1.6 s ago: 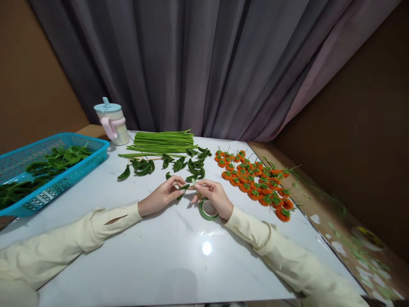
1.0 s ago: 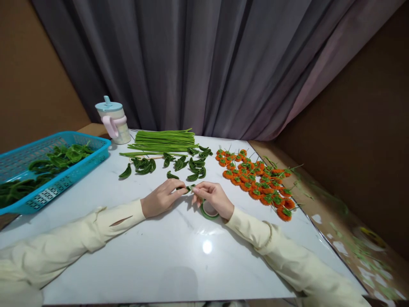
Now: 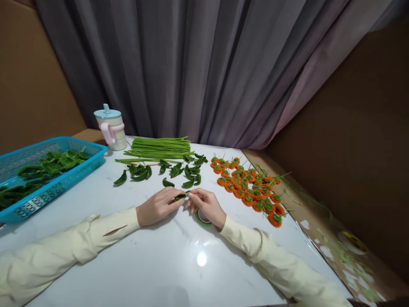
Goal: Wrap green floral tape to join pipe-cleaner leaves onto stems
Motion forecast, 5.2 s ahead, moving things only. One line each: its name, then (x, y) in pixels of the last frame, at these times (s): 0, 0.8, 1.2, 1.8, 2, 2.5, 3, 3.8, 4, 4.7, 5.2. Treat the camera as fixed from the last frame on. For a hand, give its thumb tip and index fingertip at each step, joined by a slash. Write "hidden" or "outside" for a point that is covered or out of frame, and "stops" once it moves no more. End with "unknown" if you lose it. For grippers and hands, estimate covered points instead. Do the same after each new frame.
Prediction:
green pipe-cleaner leaf: (180, 197) (175, 190) (179, 193) (179, 198) (181, 199) (181, 199) (182, 198) (181, 198) (181, 198) (182, 197) (179, 194)
left hand: (175, 202)/(186, 202) (179, 192)/(177, 189) (182, 194)/(182, 191) (179, 199)/(183, 198) (178, 200)/(185, 199) (178, 201)/(187, 196) (176, 198)/(185, 196) (181, 196)/(184, 198) (183, 196)/(185, 198) (185, 193)/(185, 194) (187, 194)/(186, 192)

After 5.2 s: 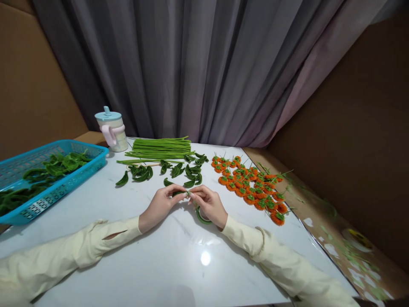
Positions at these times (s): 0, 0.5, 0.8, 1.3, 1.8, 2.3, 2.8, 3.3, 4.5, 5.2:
green pipe-cleaner leaf: (180, 194) (184, 196) (184, 198) (178, 195) (178, 205) (183, 196) (179, 208) (180, 202) (180, 209) (179, 196)
left hand: (188, 194)/(187, 192) (188, 193)/(190, 193) (187, 196)/(188, 197) (188, 197)/(188, 198) (187, 203)/(185, 205) (187, 201)/(191, 194) (184, 201)/(191, 199) (188, 196)/(189, 199) (186, 202)/(187, 207) (181, 198)/(183, 197)
right hand: (191, 194)/(190, 194) (191, 197)/(190, 193) (189, 200)/(189, 198) (189, 200)/(186, 202) (194, 208)/(185, 206) (194, 199)/(190, 200) (190, 199)/(189, 199) (189, 198)/(188, 194) (188, 205)/(188, 205) (190, 197)/(189, 199)

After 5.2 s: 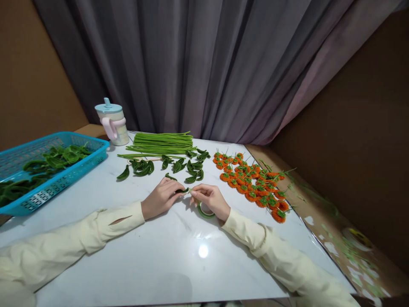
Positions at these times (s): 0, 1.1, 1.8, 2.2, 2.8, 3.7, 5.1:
green pipe-cleaner leaf: (181, 191) (176, 178) (185, 184) stops
green pipe-cleaner leaf: (165, 165) (165, 165) (165, 165) (161, 163) (172, 176) (180, 190) (182, 191)
left hand: (183, 193)/(185, 192) (176, 179)/(181, 177) (161, 165)/(168, 161) (166, 166)/(165, 166) (183, 180)/(178, 179) (183, 187)/(181, 189) (181, 195)/(188, 194)

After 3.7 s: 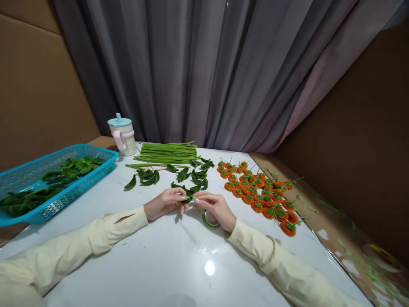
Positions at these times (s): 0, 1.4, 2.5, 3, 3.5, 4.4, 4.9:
left hand: (188, 197)/(186, 199) (186, 205)/(193, 204) (187, 203)/(191, 202) (180, 204)/(190, 209) (189, 210)/(193, 204) (188, 203)/(191, 204) (190, 201)/(191, 204)
right hand: (196, 201)/(195, 202) (195, 205)/(196, 207) (195, 205)/(196, 208) (196, 208)/(199, 211) (195, 208)/(197, 212) (195, 208)/(196, 209) (194, 206)/(194, 208)

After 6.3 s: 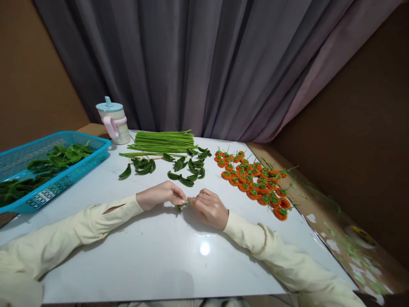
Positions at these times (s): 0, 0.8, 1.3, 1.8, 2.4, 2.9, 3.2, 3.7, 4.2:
green pipe-cleaner leaf: (181, 206) (183, 206) (183, 204) (181, 210) (177, 216) (186, 199) (186, 200) (185, 201) (183, 207)
left hand: (186, 203)/(186, 205) (188, 197)/(189, 200) (190, 198)/(189, 202) (186, 204)/(186, 208) (183, 214)/(183, 216) (188, 192)/(191, 188) (187, 196)/(188, 198) (183, 196)/(187, 203) (185, 200)/(185, 204)
right hand: (193, 204)/(187, 205) (189, 199)/(190, 201) (192, 200)/(188, 197) (189, 204)/(187, 208) (187, 218)/(183, 220) (189, 201)/(190, 204) (191, 199)/(192, 201) (189, 208)/(188, 208) (187, 208)/(185, 208)

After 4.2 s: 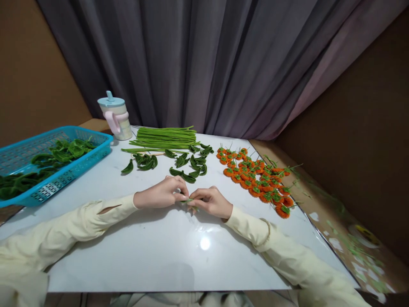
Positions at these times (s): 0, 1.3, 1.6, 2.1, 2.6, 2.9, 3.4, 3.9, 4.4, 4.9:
green pipe-cleaner leaf: (185, 203) (191, 191) (190, 195) (187, 197) (190, 183) (190, 183) (189, 191) (189, 191) (188, 191) hidden
left hand: (187, 196)/(187, 200) (190, 186)/(194, 186) (191, 187)/(193, 187) (193, 195)/(193, 194) (189, 188)/(193, 189) (189, 186)/(192, 188) (188, 186)/(192, 190) (190, 189)/(192, 193) (193, 185)/(189, 191) (194, 185)/(189, 194)
right hand: (189, 203)/(187, 204) (195, 188)/(194, 189) (196, 189)/(194, 190) (194, 193)/(194, 195) (195, 188)/(195, 191) (194, 189)/(196, 190) (194, 191)/(195, 192) (195, 191)/(194, 192) (194, 190)/(190, 188) (194, 192)/(193, 191)

